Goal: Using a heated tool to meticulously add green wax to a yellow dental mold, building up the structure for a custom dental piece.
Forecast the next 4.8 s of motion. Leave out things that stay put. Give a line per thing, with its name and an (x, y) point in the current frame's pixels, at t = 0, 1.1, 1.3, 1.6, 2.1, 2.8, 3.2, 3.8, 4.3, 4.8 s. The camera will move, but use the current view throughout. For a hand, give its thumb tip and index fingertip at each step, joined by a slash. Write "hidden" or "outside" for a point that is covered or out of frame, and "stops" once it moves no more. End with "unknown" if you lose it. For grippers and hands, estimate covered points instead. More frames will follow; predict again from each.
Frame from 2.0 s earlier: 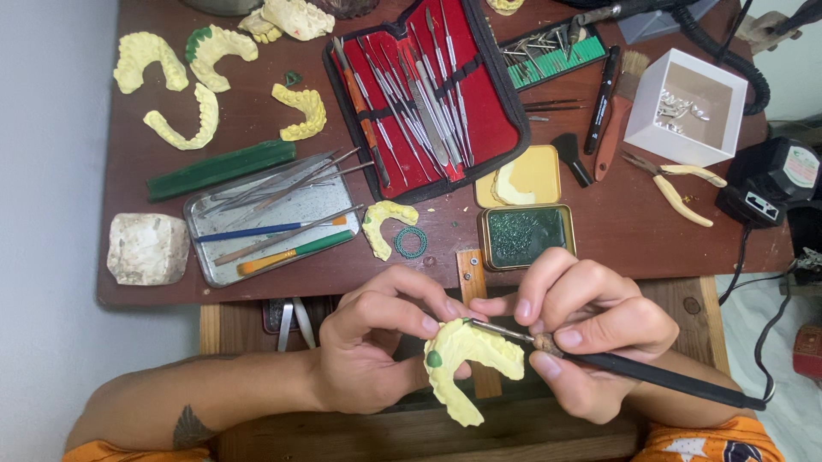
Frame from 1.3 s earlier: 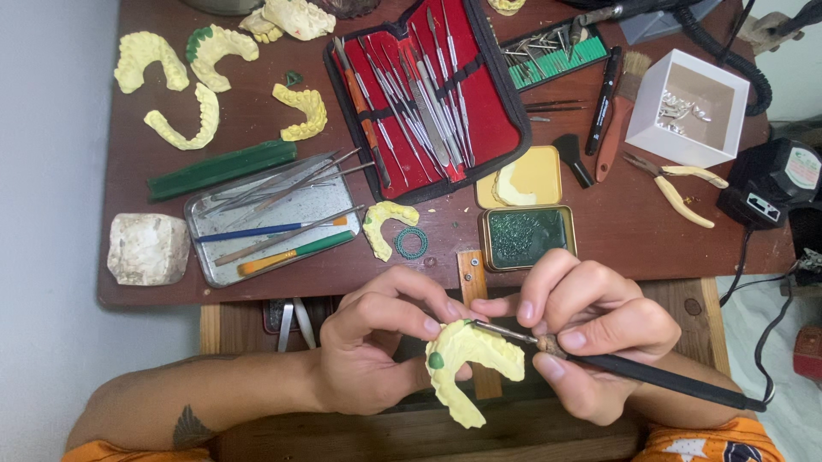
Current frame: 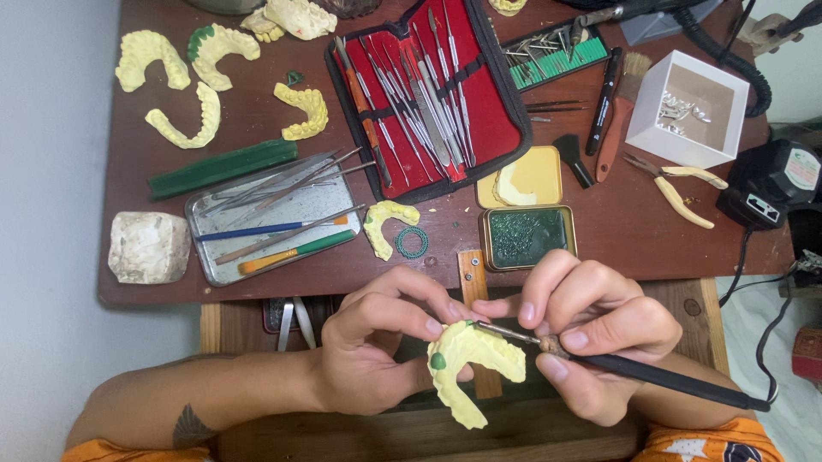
yellow dental mold with green wax spots: (465, 352) (466, 350) (465, 350) (461, 345) (455, 340) (469, 318) (477, 295) (483, 295) stops
black corded heated wax pen: (620, 366) (622, 364) (624, 363) (667, 337) (675, 262) (661, 254) (651, 256) stops
left hand: (469, 376)/(434, 332) (467, 376)/(435, 331) (466, 374)/(434, 330) (454, 365)/(438, 318) (451, 354)/(444, 315) (460, 329)/(455, 290) (470, 313)/(470, 268) (479, 307)/(482, 265) (477, 316)/(477, 272) (477, 317)/(476, 275)
right hand: (555, 358)/(583, 349) (556, 356)/(585, 345) (561, 355)/(591, 344) (609, 327)/(647, 309) (601, 243)/(635, 229) (590, 235)/(612, 235) (576, 233)/(597, 235) (568, 226)/(585, 231) (571, 228)/(591, 233) (574, 227)/(594, 233)

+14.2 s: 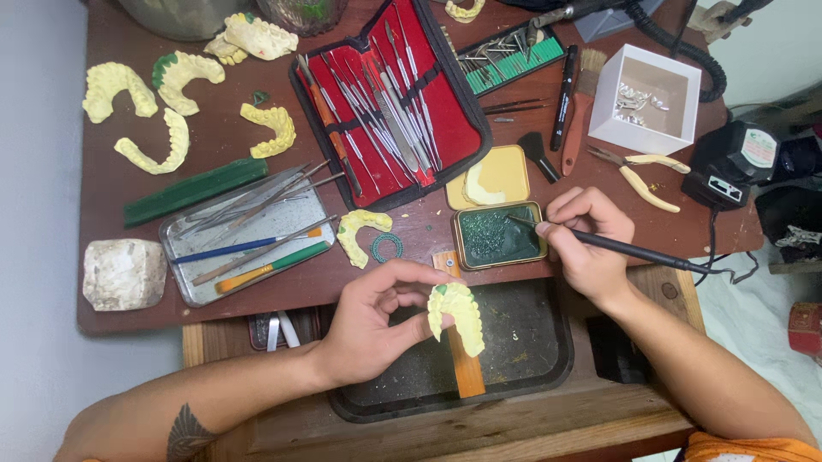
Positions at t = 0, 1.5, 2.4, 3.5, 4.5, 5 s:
yellow dental mold with green wax spots: (459, 307) (458, 307) (452, 313) (438, 345) stops
black corded heated wax pen: (613, 245) (612, 246) (627, 335) (617, 343) stops
left hand: (448, 323)/(445, 281) (448, 324)/(445, 282) (443, 331)/(438, 287) (422, 361)/(423, 309) stops
right hand: (541, 223)/(559, 227) (541, 223)/(559, 227) (544, 333)/(570, 312) (541, 348)/(561, 335) (541, 352)/(559, 339) (541, 355)/(562, 341)

